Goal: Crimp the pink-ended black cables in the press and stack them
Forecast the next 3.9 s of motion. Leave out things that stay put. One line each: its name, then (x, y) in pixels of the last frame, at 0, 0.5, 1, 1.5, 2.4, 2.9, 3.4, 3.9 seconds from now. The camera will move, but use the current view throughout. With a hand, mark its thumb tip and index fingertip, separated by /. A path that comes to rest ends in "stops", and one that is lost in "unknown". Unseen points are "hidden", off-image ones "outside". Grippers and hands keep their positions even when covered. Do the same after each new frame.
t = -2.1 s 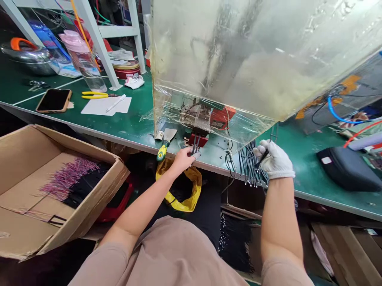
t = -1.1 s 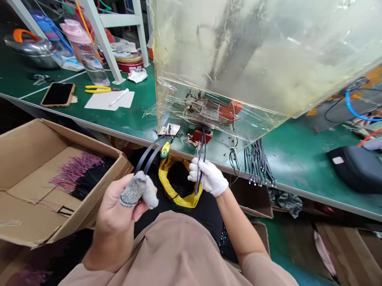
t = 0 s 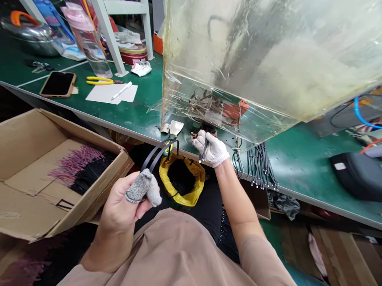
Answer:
pair of pink-ended black cables: (155, 155) (170, 165) (186, 185) (191, 210) (158, 147) (186, 138) (196, 135) (44, 222)
pair of pink-ended black cables: (205, 148) (205, 146) (203, 144) (203, 144) (203, 144) (203, 142) (206, 138) (136, 159)
pair of pink-ended black cables: hidden hidden hidden hidden hidden (274, 164) (289, 158) (207, 166)
left hand: (149, 182)/(155, 196) (163, 187)/(163, 206) (177, 206)/(175, 215) (181, 227)/(173, 245) (179, 181)/(178, 168) (204, 148)/(198, 140) (209, 148)/(204, 163) (129, 223)/(129, 226)
right hand: (204, 133)/(204, 131) (203, 146)/(192, 159) (193, 161)/(191, 166) (208, 162)/(209, 164) (252, 161)/(253, 163) (278, 147)/(281, 148) (285, 157)/(288, 152) (203, 174)/(199, 172)

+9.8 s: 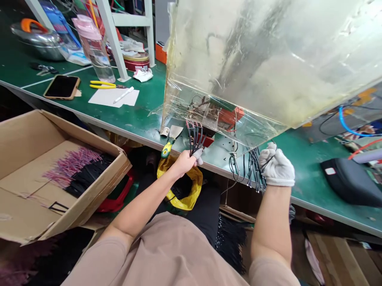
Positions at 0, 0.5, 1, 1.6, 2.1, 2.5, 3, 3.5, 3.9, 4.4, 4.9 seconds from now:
pair of pink-ended black cables: (191, 137) (156, 146) (51, 174) (53, 163) (54, 165) (56, 167) (180, 173) (149, 164) (176, 139) (199, 143) (196, 143)
pair of pink-ended black cables: (196, 137) (162, 141) (70, 152) (81, 149) (79, 152) (79, 153) (191, 174) (161, 163) (182, 140) (202, 142) (199, 142)
pair of pink-ended black cables: (202, 141) (180, 146) (136, 155) (139, 151) (138, 153) (139, 156) (204, 170) (178, 165) (186, 141) (204, 143) (202, 143)
pair of pink-ended black cables: (267, 161) (255, 152) (201, 166) (204, 155) (205, 154) (201, 153) (208, 143) (208, 143) (202, 151) (208, 146) (205, 147)
right hand: (277, 151)/(278, 146) (232, 170)/(229, 165) (199, 168)/(195, 166) (204, 141)/(203, 137) (205, 141)/(203, 137) (206, 141)/(206, 140) (216, 153)/(209, 154) (271, 137)/(267, 150) (233, 152)/(229, 150) (208, 146)/(210, 145) (201, 142)/(206, 150)

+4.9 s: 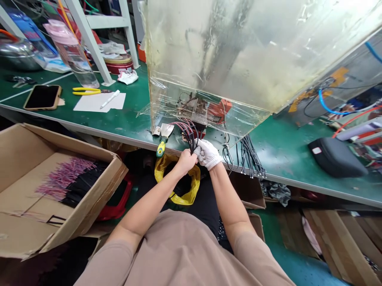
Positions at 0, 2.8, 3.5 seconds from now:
left hand: (199, 149)/(197, 161) (180, 189)/(186, 183) (171, 189)/(174, 180)

